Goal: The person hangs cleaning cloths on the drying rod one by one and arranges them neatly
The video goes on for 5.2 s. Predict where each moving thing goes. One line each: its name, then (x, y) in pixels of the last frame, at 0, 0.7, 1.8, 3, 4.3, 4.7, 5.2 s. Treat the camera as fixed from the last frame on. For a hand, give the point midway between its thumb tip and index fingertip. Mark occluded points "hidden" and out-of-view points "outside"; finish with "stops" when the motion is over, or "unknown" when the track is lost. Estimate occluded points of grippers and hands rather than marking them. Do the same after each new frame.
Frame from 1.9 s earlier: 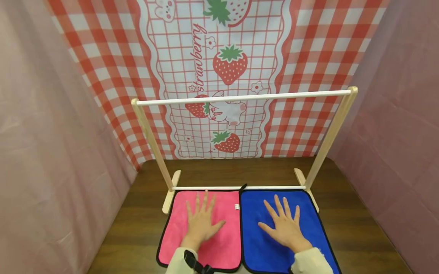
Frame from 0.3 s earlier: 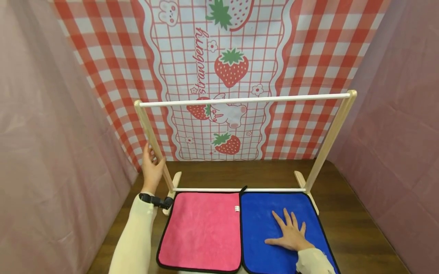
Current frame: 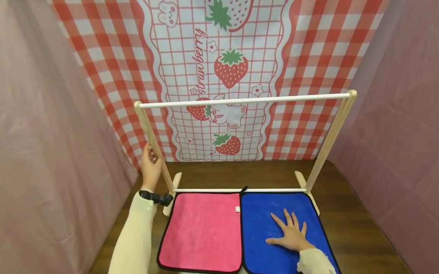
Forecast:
blue cleaning cloth: (284, 232) (285, 227) (283, 226) (281, 211) (285, 156) (289, 139) (292, 119)
right hand: (273, 226) (274, 221) (279, 222) (285, 209) (289, 162) (293, 146) (298, 122)

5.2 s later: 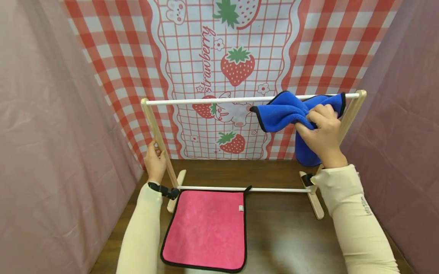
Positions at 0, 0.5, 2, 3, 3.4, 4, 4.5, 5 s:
blue cleaning cloth: (300, 118) (301, 99) (298, 108) (297, 111) (298, 114) (297, 117) (299, 117) (301, 118)
left hand: (165, 146) (165, 146) (165, 146) (256, 114) (264, 106) stops
right hand: (305, 122) (307, 101) (298, 92) (295, 95) (294, 98) (291, 95) (322, 81) (351, 101)

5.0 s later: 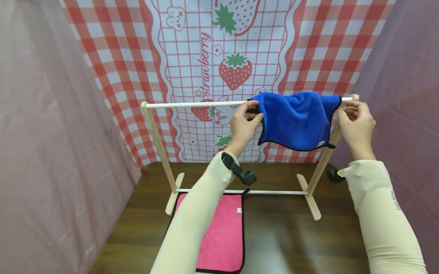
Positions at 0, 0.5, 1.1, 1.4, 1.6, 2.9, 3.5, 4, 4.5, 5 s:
left hand: (264, 109) (264, 108) (257, 105) (252, 103) (250, 102) (247, 108) (246, 111) (241, 121) (230, 137) (217, 152)
right hand: (344, 105) (340, 108) (349, 94) (355, 95) (356, 96) (356, 103) (353, 105) (351, 116) (340, 132) (320, 152)

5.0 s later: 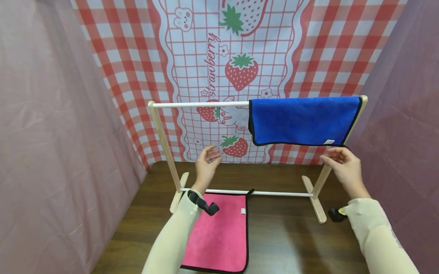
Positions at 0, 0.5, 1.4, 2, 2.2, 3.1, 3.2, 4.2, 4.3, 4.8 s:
pink cleaning cloth: (209, 231) (209, 231) (209, 231) (209, 231) (209, 231) (209, 231) (209, 231) (216, 220) (217, 220) (219, 223)
left hand: (222, 152) (203, 164) (169, 157) (168, 142) stops
right hand: (326, 154) (306, 175) (266, 214) (239, 223) (231, 225) (216, 229) (217, 229) (231, 218) stops

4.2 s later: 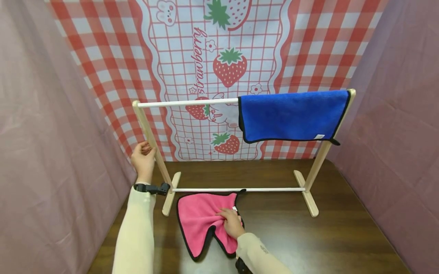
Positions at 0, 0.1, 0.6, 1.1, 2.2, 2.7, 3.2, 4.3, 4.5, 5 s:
pink cleaning cloth: (209, 221) (209, 221) (211, 224) (212, 224) (218, 218) (218, 210) (215, 199) (211, 162) (209, 151) (204, 129)
right hand: (225, 217) (225, 216) (226, 217) (221, 221) (229, 217) (230, 208) (228, 199) (225, 166) (223, 156) (220, 133)

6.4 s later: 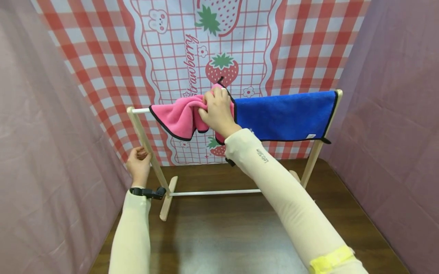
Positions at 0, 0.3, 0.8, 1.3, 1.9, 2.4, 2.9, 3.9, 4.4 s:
pink cleaning cloth: (194, 115) (194, 116) (194, 118) (195, 121) (196, 127) (197, 130) (199, 130) (187, 128) (181, 125)
left hand: (152, 151) (152, 150) (152, 151) (158, 136) (167, 132) (162, 130) (162, 128) (141, 105) (134, 100)
right hand: (209, 106) (210, 107) (208, 109) (207, 113) (208, 113) (220, 100) (243, 105) (236, 107) (236, 106)

